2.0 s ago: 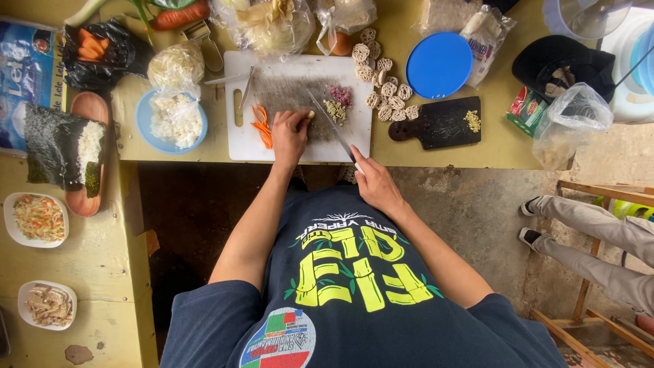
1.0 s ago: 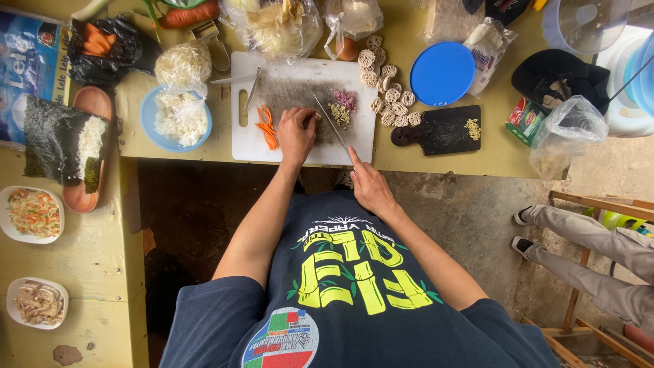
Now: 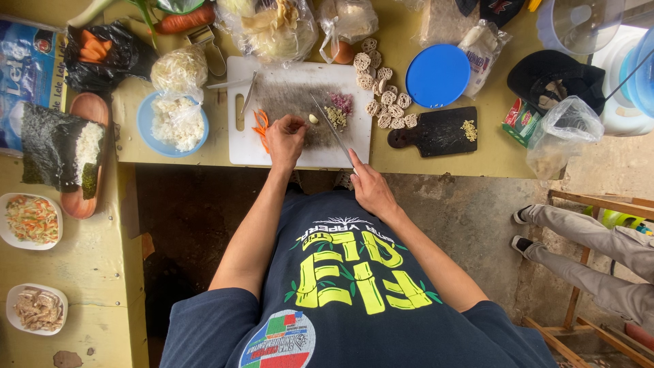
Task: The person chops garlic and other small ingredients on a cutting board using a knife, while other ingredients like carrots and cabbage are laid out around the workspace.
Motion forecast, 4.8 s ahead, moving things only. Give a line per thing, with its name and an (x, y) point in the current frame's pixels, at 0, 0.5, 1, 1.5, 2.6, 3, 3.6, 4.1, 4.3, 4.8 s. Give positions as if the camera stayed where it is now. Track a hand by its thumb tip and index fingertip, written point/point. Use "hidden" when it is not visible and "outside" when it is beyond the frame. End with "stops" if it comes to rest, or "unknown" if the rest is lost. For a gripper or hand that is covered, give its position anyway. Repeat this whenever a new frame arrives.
kitchen knife with white handle: (337, 137) (338, 137) (395, 126) (424, 124) (355, 127) (351, 134) (344, 135) (342, 134) (337, 138) (333, 145)
left hand: (305, 125)/(301, 122) (303, 123)/(304, 113) (309, 124)/(308, 115) (296, 117)/(298, 115) (324, 112)/(321, 93) (320, 111)/(311, 91) (322, 112)/(313, 90) (300, 120)/(300, 100) (315, 125)/(311, 120) (307, 132)/(305, 126)
right hand: (352, 176)/(352, 148) (352, 176)/(353, 146) (392, 164)/(404, 141) (411, 159)/(428, 138) (369, 166)/(370, 140) (365, 168)/(365, 143) (362, 170)/(361, 144) (359, 171)/(359, 143) (355, 172)/(352, 145) (352, 181)/(347, 155)

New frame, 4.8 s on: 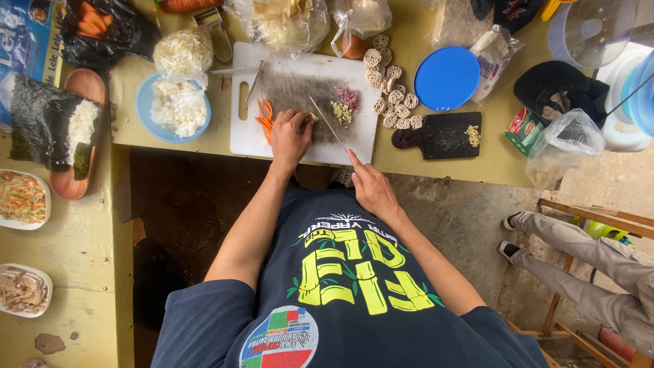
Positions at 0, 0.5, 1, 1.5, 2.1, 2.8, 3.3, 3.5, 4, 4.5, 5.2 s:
kitchen knife with white handle: (336, 137) (323, 130) (323, 129) (321, 127) (324, 127) (324, 128) (329, 131) (326, 130) (322, 131) (332, 131) (337, 134)
left hand: (311, 121)/(309, 116) (287, 97)/(288, 89) (343, 94)/(346, 78) (345, 94)/(341, 71) (345, 96)/(342, 71) (342, 91)/(339, 71) (342, 80)/(345, 77) (344, 86)/(346, 74) (344, 95)/(344, 79) (302, 82)/(303, 71) (314, 122)/(315, 110)
right hand: (353, 175)/(350, 148) (347, 167)/(330, 142) (344, 165)/(328, 140) (344, 165)/(328, 138) (341, 162)/(326, 138) (337, 163)/(323, 142) (344, 168)/(337, 146) (347, 168)/(333, 143) (343, 170)/(328, 146) (350, 159)/(344, 138) (359, 167)/(352, 150)

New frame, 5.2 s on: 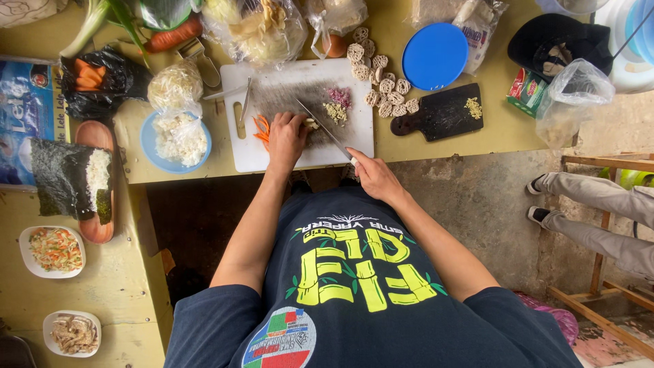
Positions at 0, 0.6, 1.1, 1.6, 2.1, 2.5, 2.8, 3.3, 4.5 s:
left hand: (307, 128)/(305, 116) (309, 132)/(309, 113) (310, 130)/(307, 121) (306, 133)/(301, 122) (306, 103)/(310, 91) (330, 96)/(338, 81) (329, 94)/(336, 77) (321, 87)/(323, 76) (293, 134)/(298, 116)
right hand: (358, 163)/(348, 148) (361, 163)/(354, 148) (364, 168)/(357, 152) (354, 161)/(347, 141) (346, 159)/(336, 144) (347, 161)/(334, 146) (343, 164)/(332, 149) (348, 164)/(332, 145) (365, 150)/(356, 141)

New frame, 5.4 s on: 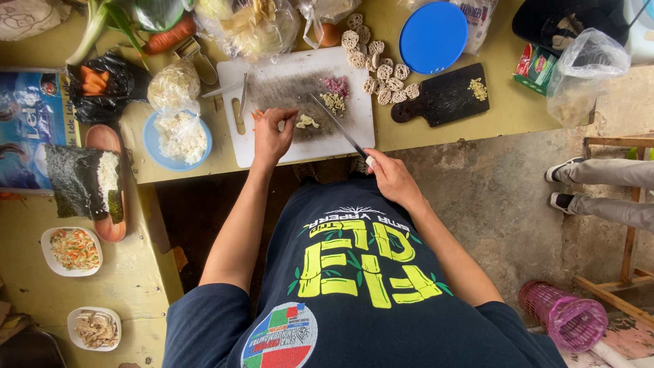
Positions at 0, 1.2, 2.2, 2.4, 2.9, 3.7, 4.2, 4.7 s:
left hand: (294, 118)/(296, 112) (299, 127)/(295, 116) (306, 126)/(301, 126) (303, 119)/(302, 118) (304, 129)/(309, 115) (307, 122)/(307, 119) (308, 129)/(310, 124) (315, 127)/(316, 121)

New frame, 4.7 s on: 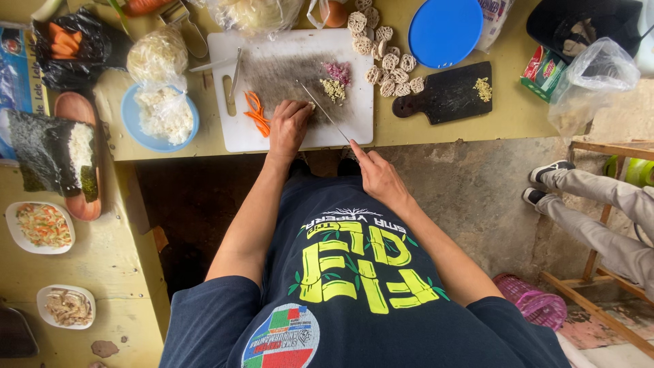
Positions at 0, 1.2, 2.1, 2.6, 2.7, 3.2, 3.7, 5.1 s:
left hand: (309, 112)/(311, 106) (305, 118)/(308, 112) (302, 121)/(305, 116) stops

